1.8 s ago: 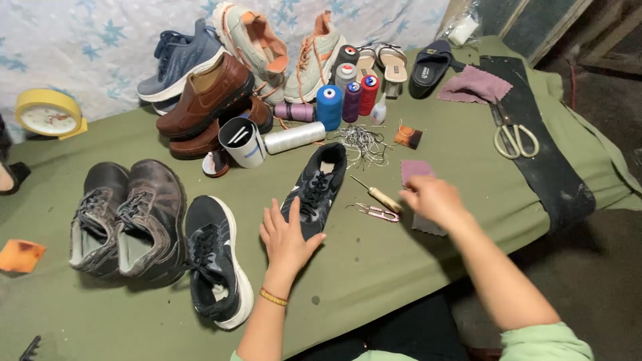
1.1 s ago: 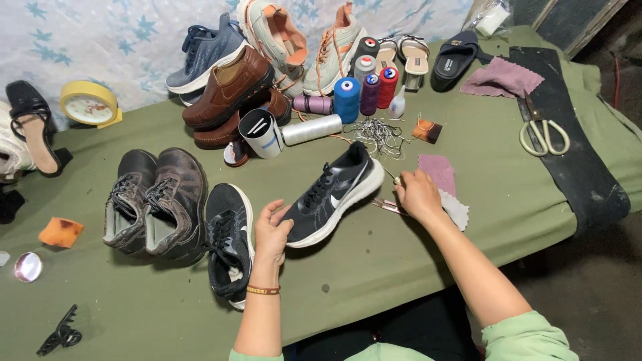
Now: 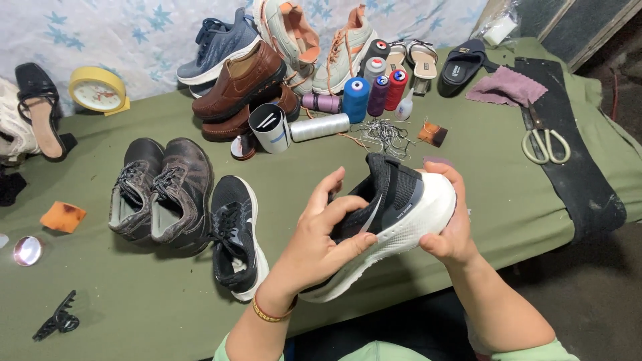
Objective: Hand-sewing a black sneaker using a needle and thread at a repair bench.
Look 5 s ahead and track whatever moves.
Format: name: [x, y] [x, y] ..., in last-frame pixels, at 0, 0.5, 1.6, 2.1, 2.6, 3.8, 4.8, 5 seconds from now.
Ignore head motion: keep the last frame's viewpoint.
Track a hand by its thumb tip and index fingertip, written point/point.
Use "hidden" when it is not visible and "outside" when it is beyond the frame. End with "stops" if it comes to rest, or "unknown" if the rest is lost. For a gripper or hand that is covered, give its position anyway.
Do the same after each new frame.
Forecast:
black sneaker with white sole: [386, 221] [389, 218] [369, 181] [371, 184] [382, 200] [337, 203] [325, 225] [321, 219]
small light gray cloth: [453, 214] [453, 214] [453, 214] [453, 214] [453, 214] [453, 214] [441, 207] [445, 210]
left hand: [374, 238]/[367, 203] [370, 252]/[361, 230] [336, 289]/[337, 269] [338, 253]/[347, 241] [358, 261]/[344, 279] [343, 255]/[336, 219] [317, 251]/[323, 233] [335, 247]/[333, 229]
right hand: [416, 242]/[431, 166] [416, 266]/[434, 190] [389, 261]/[404, 203] [389, 273]/[410, 216] [412, 240]/[406, 201] [387, 262]/[369, 209] [451, 188]/[450, 181] [443, 160]/[443, 154]

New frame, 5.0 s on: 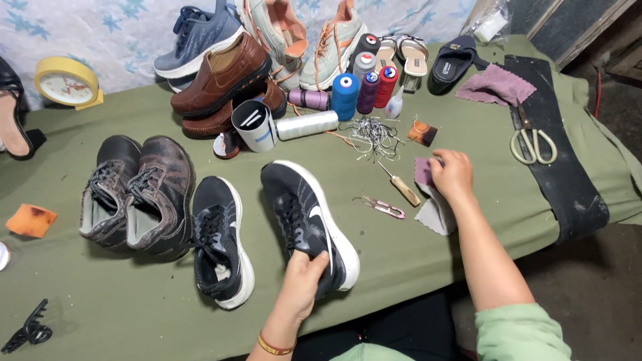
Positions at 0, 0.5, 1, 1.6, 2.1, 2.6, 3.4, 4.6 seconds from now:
black sneaker with white sole: [309, 223] [313, 220] [312, 222] [309, 224] [308, 224] [310, 223] [333, 221] [335, 219]
stained orange sponge: [422, 132] [418, 123] [429, 140] [365, 209] [363, 219] [365, 220] [337, 286] [341, 307]
left hand: [324, 252]/[322, 233] [340, 250]/[339, 237] [335, 254]/[330, 236] [331, 251]/[327, 234] [327, 249]/[324, 232] [323, 242]/[322, 230] [342, 277]/[346, 255] [336, 280]/[343, 256]
right hand: [433, 160]/[434, 153] [424, 144]/[426, 121] [419, 160]/[426, 155] [371, 216]/[365, 202] [377, 218]/[371, 206] [378, 221]/[366, 206] [368, 260]/[364, 248] [373, 286]/[359, 276]

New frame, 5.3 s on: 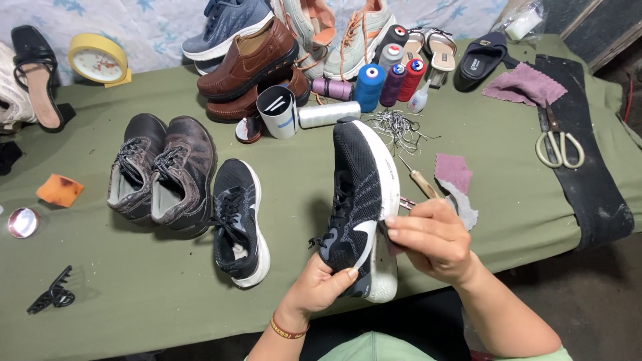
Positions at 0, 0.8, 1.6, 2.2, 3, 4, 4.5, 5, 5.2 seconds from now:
black sneaker with white sole: [363, 209] [318, 207] [327, 216] [341, 214] [358, 227] [353, 223] stops
stained orange sponge: hidden [373, 221] [386, 212] stops
pink thread snips: [407, 203] [407, 203] [407, 203] [421, 203] [385, 242] [389, 238] [391, 243] [388, 249] [387, 249]
left hand: [355, 269]/[363, 244] [330, 251]/[331, 249] [331, 260]/[332, 234] [343, 275]/[350, 247] [352, 298]/[360, 263] [352, 297]/[359, 260] [353, 303]/[358, 263] stops
right hand: [393, 249]/[387, 236] [369, 228]/[370, 215] [411, 187]/[415, 173] [417, 210]/[414, 198] [396, 250]/[397, 230] [400, 249]/[401, 227] [401, 248]/[404, 234] [401, 258]/[400, 236] [398, 259]/[400, 239]

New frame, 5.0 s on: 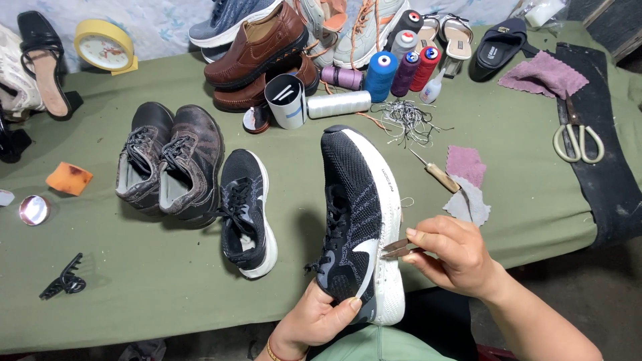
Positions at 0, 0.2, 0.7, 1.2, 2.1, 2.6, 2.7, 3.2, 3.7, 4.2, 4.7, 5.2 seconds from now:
pink thread snips: [398, 249] [397, 249] [398, 251] [398, 256] [399, 258] [400, 253] [401, 255] [404, 257] [405, 254] [415, 253] [406, 254] [404, 254]
left hand: [359, 299]/[364, 259] [359, 300]/[362, 258] [362, 303]/[364, 261] [362, 304]/[365, 262] [368, 310]/[373, 276] [373, 310]/[372, 269] [373, 312]/[371, 271] [374, 316]/[371, 276] [373, 316]/[374, 277] [372, 314]/[374, 281] [374, 313]/[368, 268] [372, 316]/[366, 271]
right hand: [409, 256]/[409, 234] [406, 257]/[408, 236] [408, 260]/[411, 244] [408, 265]/[409, 242] [409, 265]/[414, 249] [406, 262]/[416, 245] [409, 264]/[415, 245] [412, 264]/[418, 248] [415, 263]/[419, 244] [419, 262]/[428, 244] [417, 260]/[419, 244] [415, 261]/[414, 245]

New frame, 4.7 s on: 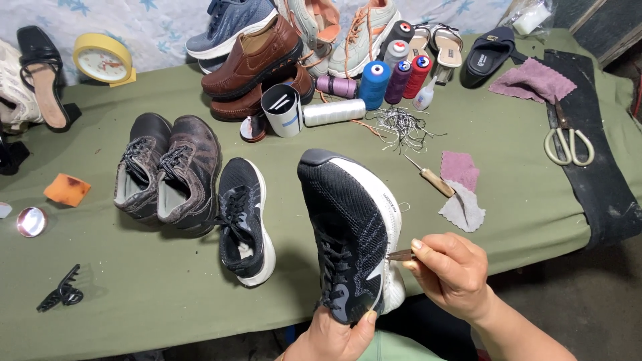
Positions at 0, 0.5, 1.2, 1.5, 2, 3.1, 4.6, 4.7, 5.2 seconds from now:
black sneaker with white sole: [354, 235] [362, 237] [362, 241] [368, 242] [362, 238] stops
left hand: [372, 315]/[365, 270] [370, 318]/[364, 274] [373, 321]/[365, 273] [371, 321]/[366, 280] [373, 319]/[372, 274] [373, 319]/[376, 279] [367, 321]/[362, 275] [367, 321]/[363, 274] [369, 320]/[371, 279]

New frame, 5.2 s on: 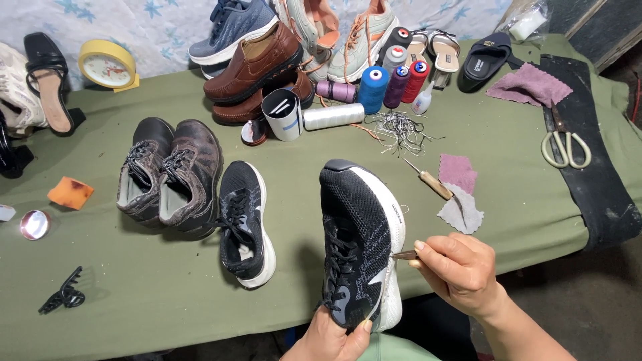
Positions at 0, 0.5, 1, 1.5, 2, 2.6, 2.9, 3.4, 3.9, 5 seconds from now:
black sneaker with white sole: [362, 244] [363, 243] [364, 245] [344, 224] [338, 217] [344, 223] [338, 227] [331, 218] [316, 206] [319, 220]
stained orange sponge: hidden hidden hidden [382, 216] [382, 216] [382, 216] [382, 216] [382, 216] [382, 216] [369, 199]
pink thread snips: [406, 255] [410, 256] [406, 252] [423, 200] [431, 204] stops
left hand: [369, 322]/[371, 281] [368, 322]/[365, 275] [370, 319]/[370, 278] [369, 291]/[356, 291] [350, 268]/[350, 250] [289, 244]/[294, 237] [322, 235]/[324, 212] [340, 243]/[297, 207] [306, 221]/[289, 193] [321, 246]/[308, 214]
right hand: [416, 258]/[417, 247] [421, 263]/[422, 248] [420, 257]/[418, 242] [418, 205]/[425, 189] [371, 253]/[361, 225] [376, 225]/[342, 236] [379, 239]/[347, 238] [369, 268]/[369, 239] [381, 254]/[369, 248] [382, 202]/[379, 193]

